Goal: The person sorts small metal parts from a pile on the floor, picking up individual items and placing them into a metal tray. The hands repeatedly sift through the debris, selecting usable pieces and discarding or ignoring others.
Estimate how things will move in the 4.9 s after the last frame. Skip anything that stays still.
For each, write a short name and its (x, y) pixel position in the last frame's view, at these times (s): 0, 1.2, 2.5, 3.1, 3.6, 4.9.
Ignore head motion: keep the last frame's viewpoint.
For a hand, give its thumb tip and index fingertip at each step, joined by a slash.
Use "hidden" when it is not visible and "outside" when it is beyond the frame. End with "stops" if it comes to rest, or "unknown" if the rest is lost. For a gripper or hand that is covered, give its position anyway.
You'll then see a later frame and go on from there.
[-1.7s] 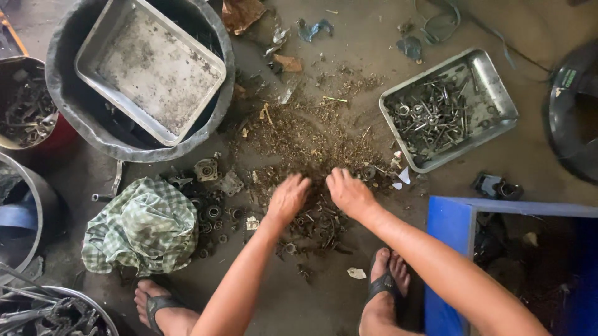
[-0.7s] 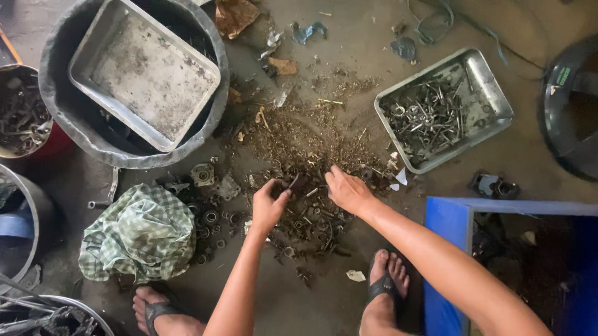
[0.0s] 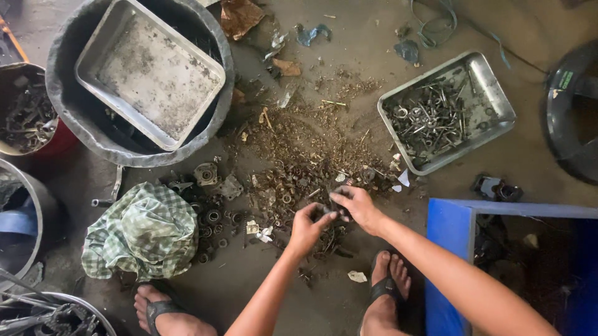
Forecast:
handful of small dark metal parts: (338, 202) (364, 215) (343, 177) (354, 195) (338, 205) (361, 202)
left hand: (335, 218)/(330, 215) (375, 233)/(372, 209) (315, 199)/(305, 195) (309, 190)/(310, 190) (325, 206)/(321, 198) (368, 210)/(365, 194)
right hand: (331, 195)/(332, 197) (353, 194)/(350, 205) (346, 179)/(344, 171) (350, 181)/(347, 185) (334, 195)/(334, 198) (362, 180)/(361, 185)

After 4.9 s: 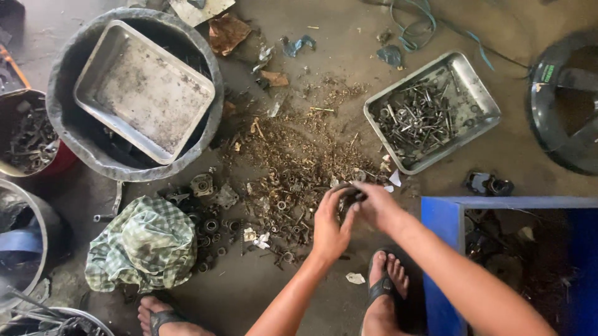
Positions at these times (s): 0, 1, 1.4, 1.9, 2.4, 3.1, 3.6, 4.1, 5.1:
handful of small dark metal parts: (351, 199) (309, 177) (313, 177) (320, 178) (329, 183) hidden hidden hidden (346, 180)
left hand: (356, 206)/(352, 190) (274, 197)/(265, 181) (248, 193)/(251, 189) (288, 174)/(283, 169) (267, 176)/(261, 170) (291, 191)/(289, 188) (277, 183)/(275, 181) (287, 185)/(282, 174) (305, 182)/(297, 178)
right hand: (353, 177)/(352, 182) (307, 178)/(303, 175) (302, 184)/(295, 172) (315, 176)/(314, 170) (321, 177)/(319, 172) (319, 186)/(316, 180) (330, 192)/(328, 184) (330, 205)/(325, 193) (342, 182)/(340, 176)

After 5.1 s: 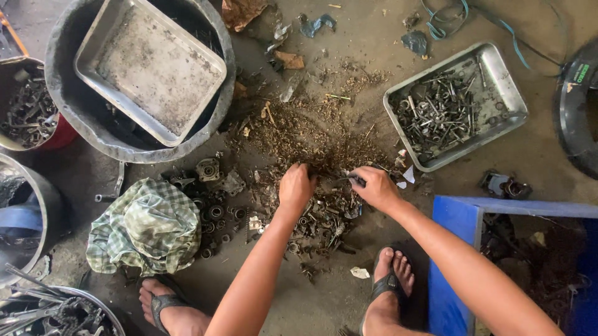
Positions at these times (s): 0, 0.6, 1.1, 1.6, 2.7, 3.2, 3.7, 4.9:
handful of small dark metal parts: (357, 180) (372, 178) (365, 179) (452, 120) hidden hidden hidden hidden
left hand: (314, 178)/(306, 174) (320, 174)/(323, 173) (363, 181)/(368, 180) (337, 191)/(338, 187) (313, 205)/(309, 196) (296, 183)/(305, 183) (311, 199)/(305, 197) (314, 187)/(311, 188)
right hand: (353, 182)/(351, 175) (372, 172)/(374, 174) (373, 154)/(350, 165) (465, 101)/(480, 118) (355, 199)/(357, 194) (345, 196)/(345, 200) (333, 214)/(331, 206) (357, 197)/(356, 194)

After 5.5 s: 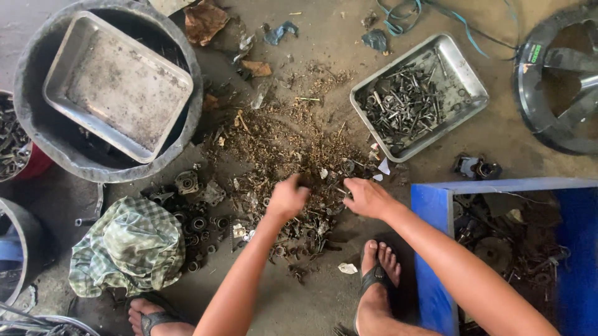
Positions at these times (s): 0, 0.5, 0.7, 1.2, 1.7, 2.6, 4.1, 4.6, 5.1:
handful of steel bolts: (344, 192) (359, 180) (355, 182) hidden hidden (337, 203) (330, 203) (326, 205) (333, 204)
left hand: (310, 193)/(308, 187) (300, 208)/(299, 200) (301, 207)/(296, 199) (303, 199)/(300, 193) (309, 193)/(301, 187) (305, 201)/(305, 204) (303, 202)/(297, 201) (311, 191)/(313, 197) (325, 198)/(321, 205)
right hand: (342, 198)/(350, 192) (356, 172)/(364, 177) (349, 170)/(346, 172) (339, 183)/(334, 181) (320, 202)/(322, 199) (326, 199)/(328, 185) (331, 196)/(329, 192) (317, 194)/(318, 192) (328, 190)/(330, 192)

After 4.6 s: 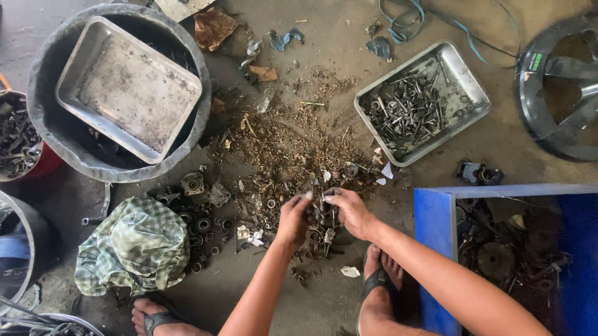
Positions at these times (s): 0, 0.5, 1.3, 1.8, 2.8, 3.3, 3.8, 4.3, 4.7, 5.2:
handful of steel bolts: (327, 207) (334, 207) (346, 194) (338, 204) (370, 105) hidden hidden hidden hidden hidden
left hand: (312, 193)/(315, 200) (326, 200)/(323, 207) (303, 201)/(298, 190) (328, 187)/(330, 187) (277, 182)/(280, 180) (238, 177)/(240, 177) (333, 187)/(349, 173) (298, 167)/(292, 159) (271, 155)/(269, 152) (284, 171)/(282, 156)
right hand: (318, 196)/(319, 194) (329, 192)/(331, 195) (342, 189)/(341, 191) (340, 200)/(337, 192) (364, 118)/(362, 117) (371, 107)/(376, 103) (355, 152)/(355, 148) (353, 175)/(357, 167) (347, 181)/(352, 180) (344, 187)/(346, 183)

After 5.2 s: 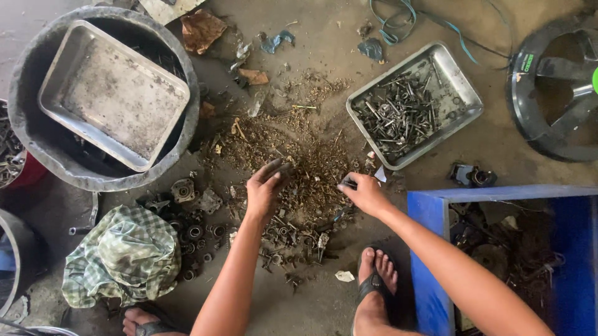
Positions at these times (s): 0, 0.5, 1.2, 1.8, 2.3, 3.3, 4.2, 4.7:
few short steel bolts: (349, 184) (352, 189) (358, 196) (358, 208) (390, 180) (341, 189) (345, 220) (415, 150)
left hand: (279, 175)/(277, 159) (304, 179)/(312, 173) (290, 170)/(291, 158) (365, 153)/(355, 146) (345, 148)/(346, 145) (333, 225)/(336, 226) (353, 225)/(353, 218) (357, 186)/(358, 180)
right hand: (340, 189)/(343, 185) (338, 191)/(347, 184) (350, 179)/(352, 189) (354, 210)/(356, 214) (387, 181)/(389, 179) (329, 190)/(333, 191) (341, 194)/(335, 206) (400, 150)/(407, 144)

